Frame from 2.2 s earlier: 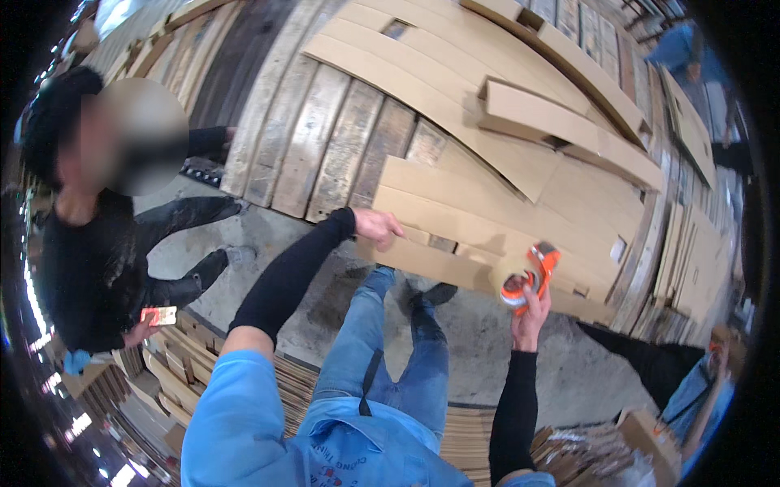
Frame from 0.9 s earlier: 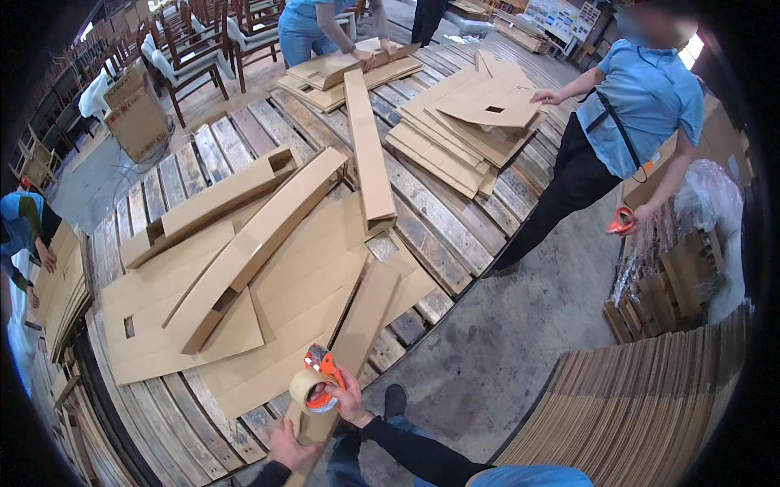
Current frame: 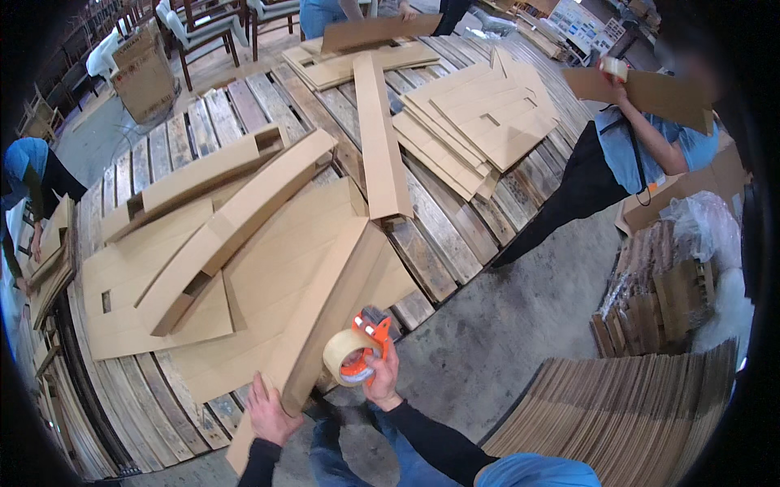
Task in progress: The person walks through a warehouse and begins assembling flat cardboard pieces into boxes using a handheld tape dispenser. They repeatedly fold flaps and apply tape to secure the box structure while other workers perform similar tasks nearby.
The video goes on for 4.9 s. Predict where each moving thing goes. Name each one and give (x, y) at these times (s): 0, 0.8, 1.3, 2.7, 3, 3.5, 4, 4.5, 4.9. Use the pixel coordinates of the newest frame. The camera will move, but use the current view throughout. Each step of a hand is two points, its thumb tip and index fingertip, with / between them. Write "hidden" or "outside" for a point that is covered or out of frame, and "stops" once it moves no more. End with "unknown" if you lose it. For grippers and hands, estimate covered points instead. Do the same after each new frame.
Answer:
orange tape dispenser: (358, 347) (321, 293) (331, 337) (312, 274) (325, 270) (304, 304) (349, 322) (351, 323) (342, 322)
creased cardboard sleeve with cutouts: (314, 323) (328, 309) (329, 305) (325, 321) (327, 325) (315, 338) (322, 338) (333, 338) (345, 341)
left hand: (299, 416)/(275, 396) (302, 402)/(283, 377) (305, 402)/(286, 375) (332, 373)/(320, 370) (338, 352)/(326, 341) (340, 342)/(329, 340) (339, 342)/(331, 336) (349, 342)/(330, 316) (366, 353)/(345, 350)
right hand: (362, 356)/(365, 326) (330, 300)/(328, 266) (340, 343)/(334, 310) (325, 273)/(321, 243) (335, 273)/(330, 243) (313, 311)/(300, 291) (363, 333)/(349, 318) (368, 336)/(350, 320) (355, 334)/(340, 320)

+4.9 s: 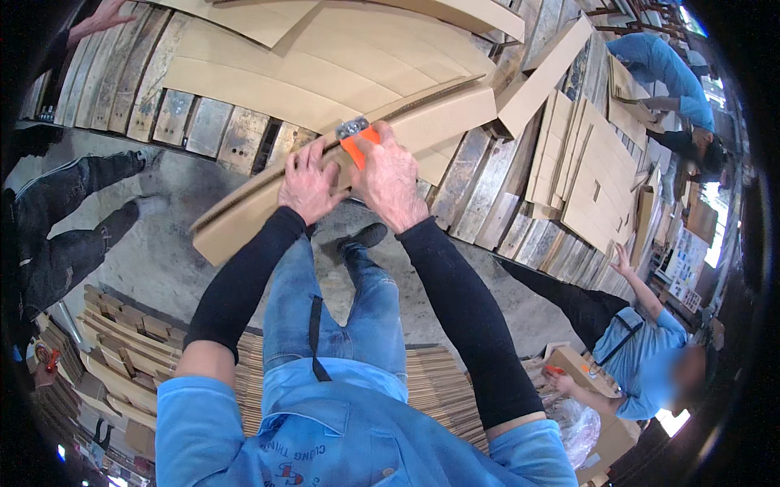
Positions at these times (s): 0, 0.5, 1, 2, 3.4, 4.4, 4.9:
orange tape dispenser: (360, 145) (394, 194) (361, 142) (429, 194) (453, 140) (654, 274) (573, 322)
creased cardboard sleeve with cutouts: (339, 161) (342, 144) (336, 121) (344, 32) (328, 131) stops
creased cardboard sheet with cutouts: (329, 79) (329, 79) (329, 79) (329, 79) (373, 48) (526, 71) (494, 221)
left hand: (338, 188)/(327, 167) (333, 168)/(317, 146) (326, 138)/(319, 115) (318, 78)/(313, 48) (375, 131)/(382, 124) (457, 144)/(466, 140) (490, 294)/(498, 288)
right hand: (357, 166)/(360, 143) (391, 218)/(393, 192) (364, 174)/(366, 146) (428, 199)/(425, 185) (457, 146)/(454, 127) (648, 288)/(664, 266) (570, 325)/(575, 315)

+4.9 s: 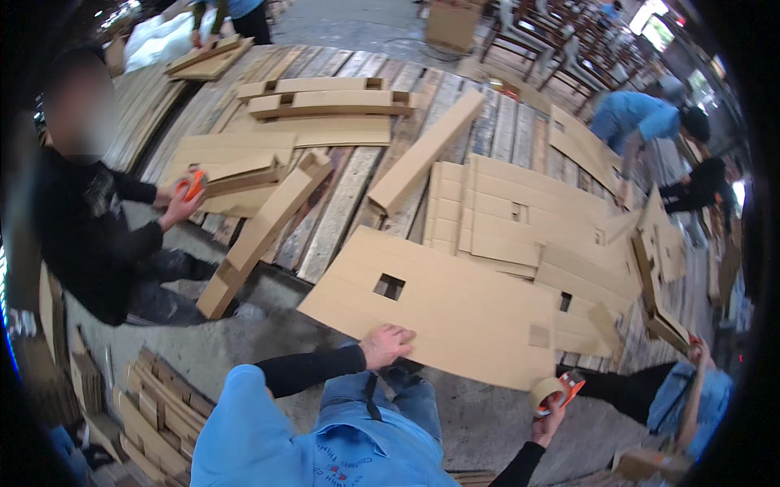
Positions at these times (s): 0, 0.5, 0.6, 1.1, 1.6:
orange tape dispenser: (557, 392) (507, 344) (496, 335) (486, 315) (491, 320)
creased cardboard sheet with cutouts: (439, 304) (415, 289) (425, 294) (422, 288) (411, 309)
left hand: (399, 352)/(408, 346) (420, 330)/(407, 322) (424, 322)/(409, 312) (434, 280)/(424, 259) (420, 320)/(420, 294)
right hand: (551, 396)/(560, 385) (510, 351)/(520, 338) (500, 340)/(509, 328) (489, 319)/(494, 309) (490, 322)/(498, 311)

